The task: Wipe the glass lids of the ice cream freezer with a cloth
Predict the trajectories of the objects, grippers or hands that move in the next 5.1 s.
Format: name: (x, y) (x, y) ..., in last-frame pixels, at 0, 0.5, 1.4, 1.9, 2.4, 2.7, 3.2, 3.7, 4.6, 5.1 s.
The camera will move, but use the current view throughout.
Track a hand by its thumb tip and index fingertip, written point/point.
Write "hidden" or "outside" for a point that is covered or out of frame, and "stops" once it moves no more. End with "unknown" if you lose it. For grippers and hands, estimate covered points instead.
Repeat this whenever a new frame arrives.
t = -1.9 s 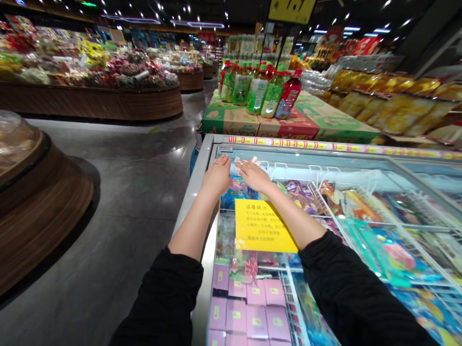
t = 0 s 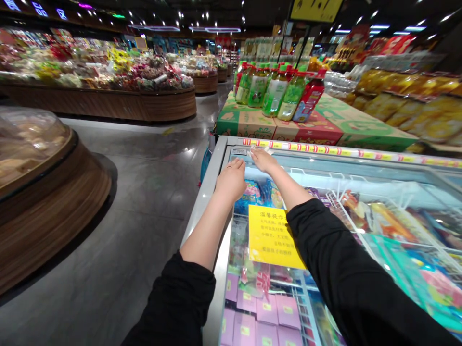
small white and brown cloth: (260, 153) (255, 152) (270, 154) (260, 152) (268, 159) (264, 154) (262, 166) (278, 167) (265, 173) (284, 176)
left hand: (238, 177)/(245, 163) (237, 178)/(245, 163) (241, 177)/(251, 168) (240, 177)/(250, 168) (240, 177)/(251, 168) (240, 176)/(251, 168) (240, 176)/(251, 167) (240, 176)/(251, 168) (240, 176)/(252, 169) (243, 178)/(256, 173)
right hand: (249, 154)/(249, 150) (248, 153)/(245, 149) (261, 155)/(260, 151) (253, 155)/(251, 150) (258, 162)/(256, 156) (256, 156)/(254, 150) (254, 172)/(249, 164) (270, 173)/(265, 165) (260, 181)/(252, 171) (276, 182)/(270, 172)

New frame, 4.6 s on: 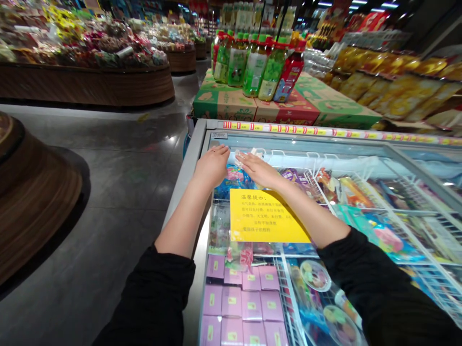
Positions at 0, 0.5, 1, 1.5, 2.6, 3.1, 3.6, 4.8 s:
small white and brown cloth: (246, 157) (265, 158) (271, 155) (268, 160) (265, 175) (263, 192) (259, 214) (275, 267)
left hand: (220, 161)/(232, 152) (224, 163)/(237, 157) (225, 164)/(237, 159) (226, 194)/(234, 186) (228, 209)/(237, 202) (227, 223)/(235, 203) (227, 258)/(234, 230) (227, 260)/(236, 246)
right hand: (241, 165)/(234, 155) (257, 165)/(252, 155) (261, 162)/(257, 152) (259, 166)/(258, 156) (256, 182)/(252, 169) (257, 200)/(251, 184) (250, 228)/(242, 206) (273, 290)/(252, 257)

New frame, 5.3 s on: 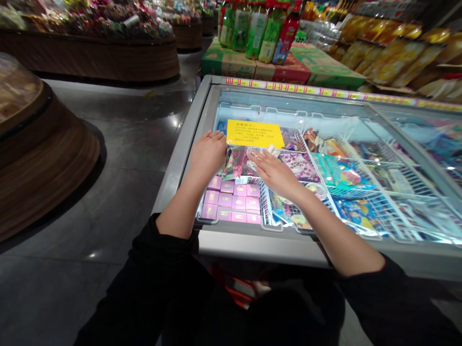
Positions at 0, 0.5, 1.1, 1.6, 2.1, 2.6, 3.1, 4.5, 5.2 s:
small white and brown cloth: (260, 157) (262, 147) (250, 158) (240, 180) (252, 200) (257, 192) (248, 202) (265, 221) (269, 193)
left hand: (222, 144)/(229, 146) (222, 144)/(230, 149) (225, 148)/(235, 145) (213, 202)/(223, 186) (212, 204)/(223, 185) (211, 202)/(224, 185) (212, 201)/(225, 184) (239, 220)/(251, 202) (245, 200)/(251, 182)
right hand: (255, 167)/(245, 154) (255, 157)/(247, 144) (246, 168)/(238, 154) (237, 196)/(225, 179) (250, 217)/(233, 199) (255, 206)/(242, 187) (244, 221)/(228, 204) (261, 237)/(249, 214) (264, 211)/(253, 191)

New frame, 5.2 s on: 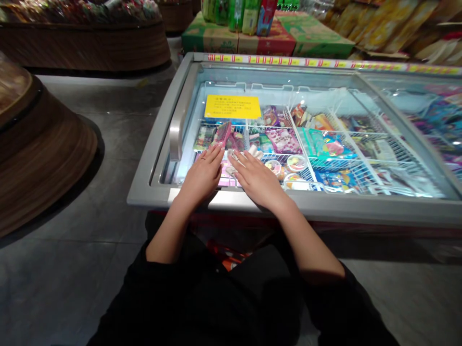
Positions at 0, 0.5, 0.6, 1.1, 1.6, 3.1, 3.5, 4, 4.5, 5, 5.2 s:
small white and brown cloth: (241, 158) (243, 159) (243, 156) (248, 156) (247, 150) (238, 131) (243, 133) (247, 136) (253, 127) (252, 114) (250, 121)
left hand: (220, 166)/(227, 150) (222, 167)/(227, 152) (222, 167)/(228, 152) (223, 169)/(228, 153) (223, 168)/(228, 152) (223, 167)/(229, 153) (224, 151)/(227, 137) (227, 129)/(229, 118) (226, 133)/(228, 122) stops
right hand: (237, 173)/(228, 158) (243, 174)/(232, 157) (241, 173)/(231, 158) (249, 169)/(240, 154) (248, 162)/(238, 149) (238, 141)/(229, 131) (245, 143)/(237, 132) (247, 142)/(241, 132) (250, 135)/(246, 125) (249, 124)/(248, 114) (249, 131)/(245, 120)

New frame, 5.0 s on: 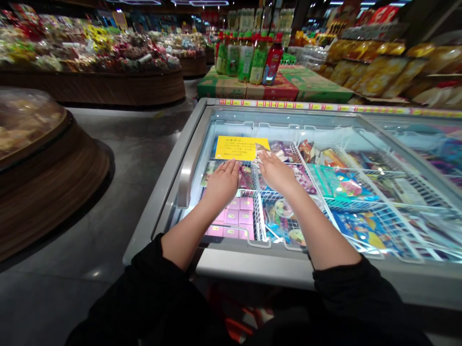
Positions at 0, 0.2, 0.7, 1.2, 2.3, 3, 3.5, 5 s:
small white and brown cloth: (263, 156) (261, 163) (264, 154) (259, 148) (249, 146) (252, 146) (248, 146) (250, 140)
left hand: (238, 175)/(237, 163) (237, 175)/(238, 164) (236, 175)/(237, 164) (236, 176)/(237, 165) (238, 159)/(237, 149) stops
right hand: (260, 165)/(258, 155) (260, 173)/(255, 161) (259, 164)/(259, 153) (257, 156)/(255, 147) (248, 155)/(245, 147) (250, 154)/(249, 145) (246, 155)/(243, 146) (247, 148)/(244, 140)

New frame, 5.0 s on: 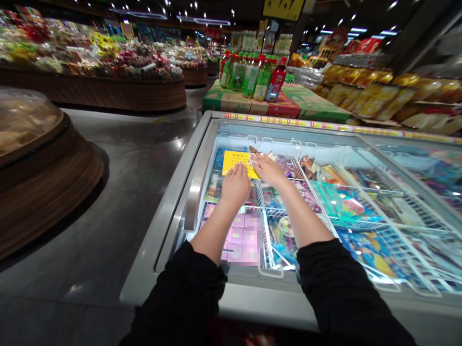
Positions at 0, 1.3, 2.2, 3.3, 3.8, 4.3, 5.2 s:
small white and brown cloth: (257, 157) (257, 162) (261, 151) (257, 146) (250, 151) (260, 153) (252, 145)
right hand: (254, 165)/(250, 156) (253, 168)/(249, 161) (257, 158)/(255, 151) (252, 153)/(249, 147) (249, 156)/(244, 151) (255, 158)/(252, 152) (250, 149)/(246, 145)

